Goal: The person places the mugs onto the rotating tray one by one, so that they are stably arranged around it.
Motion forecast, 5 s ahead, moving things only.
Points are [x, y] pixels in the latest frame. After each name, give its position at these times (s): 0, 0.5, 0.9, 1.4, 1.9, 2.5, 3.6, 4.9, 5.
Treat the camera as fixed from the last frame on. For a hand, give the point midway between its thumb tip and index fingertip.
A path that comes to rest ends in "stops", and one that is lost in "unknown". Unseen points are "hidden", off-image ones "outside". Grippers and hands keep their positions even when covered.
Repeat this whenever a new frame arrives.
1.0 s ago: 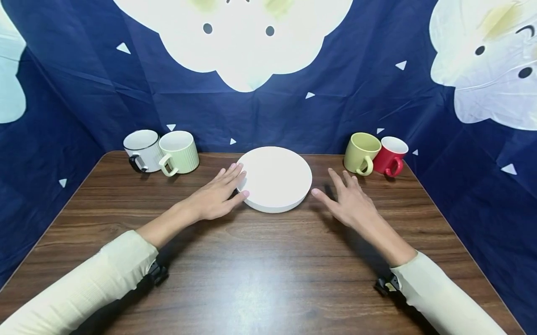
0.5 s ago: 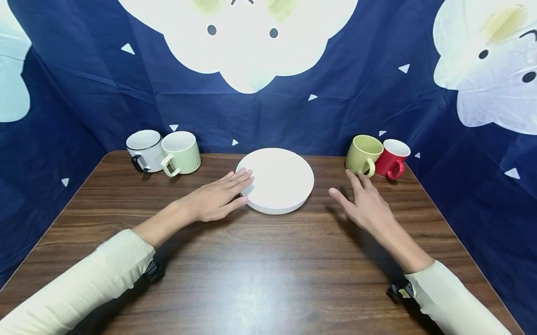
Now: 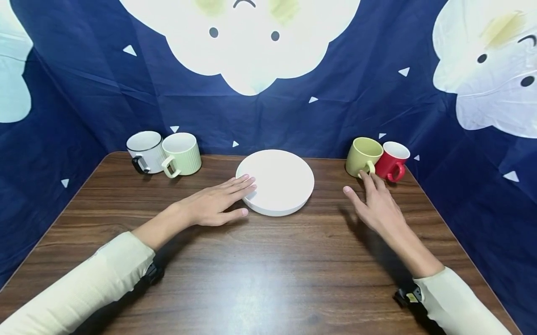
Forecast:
right hand: [348, 178] [362, 174] [363, 174] [364, 172] [364, 170] [361, 167] stops

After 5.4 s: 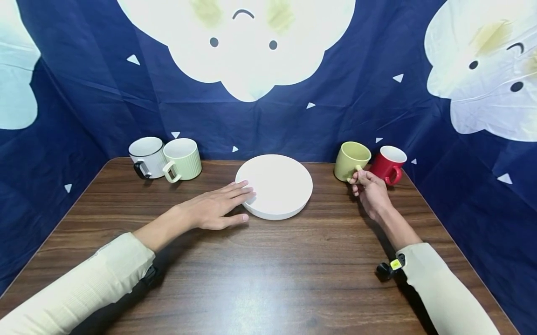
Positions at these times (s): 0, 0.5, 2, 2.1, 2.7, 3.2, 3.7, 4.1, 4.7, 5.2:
yellow-green mug: [352, 162] [343, 162] [328, 159] [327, 159] [320, 158] [314, 162] [307, 168] [298, 173] [293, 180] [292, 181]
right hand: [350, 174] [341, 173] [326, 171] [325, 171] [320, 173] [315, 178] [308, 185] [301, 190] [296, 196] [297, 197]

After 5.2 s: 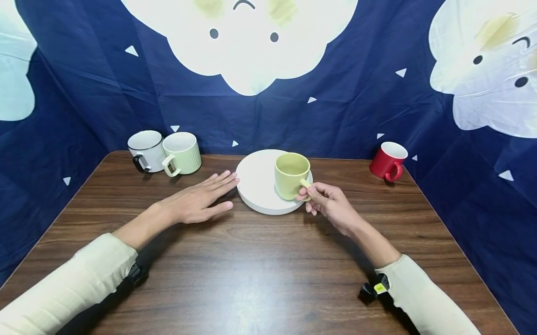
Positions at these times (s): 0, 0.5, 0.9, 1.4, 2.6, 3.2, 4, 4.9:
yellow-green mug: [292, 176] [290, 176] [290, 175] [287, 175] [287, 176] [280, 180] [276, 185] [276, 186]

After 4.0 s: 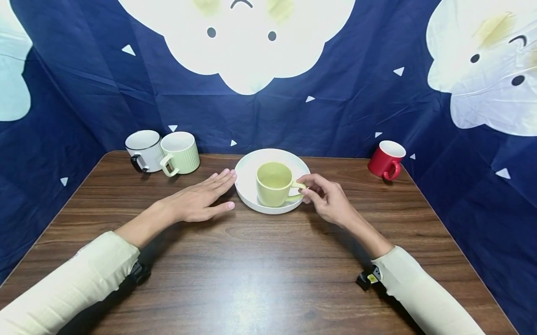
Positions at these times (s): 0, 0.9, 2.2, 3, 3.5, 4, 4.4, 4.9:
right hand: [292, 188] [293, 189] [339, 179] [359, 173] [366, 171] [379, 169] [387, 169] [393, 169]

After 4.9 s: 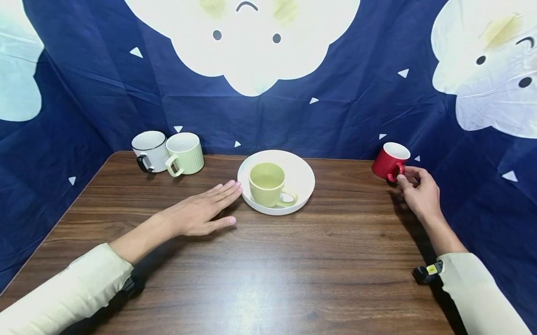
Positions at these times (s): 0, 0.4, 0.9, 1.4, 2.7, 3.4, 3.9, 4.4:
yellow-green mug: [269, 185] [266, 184] [267, 184] [267, 184] [264, 183] [261, 182] stops
right hand: [397, 171] [397, 171] [396, 170] [393, 169] [393, 171] [390, 171] [388, 171] [385, 173]

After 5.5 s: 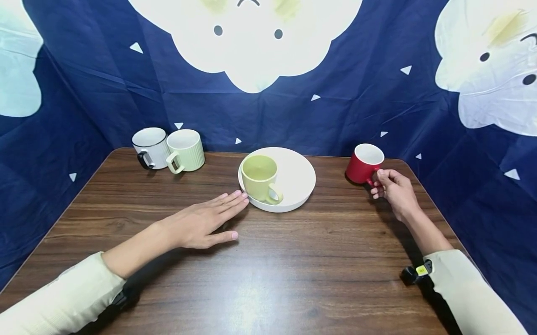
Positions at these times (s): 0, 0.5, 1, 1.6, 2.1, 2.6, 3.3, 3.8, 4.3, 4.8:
red mug with white inside: [365, 164] [356, 164] [347, 165] [339, 164] [337, 160] [328, 161] [312, 165] [303, 171] [296, 176] [288, 181]
right hand: [371, 174] [363, 176] [354, 177] [348, 177] [348, 174] [340, 175] [325, 179] [316, 184] [309, 187] [303, 189]

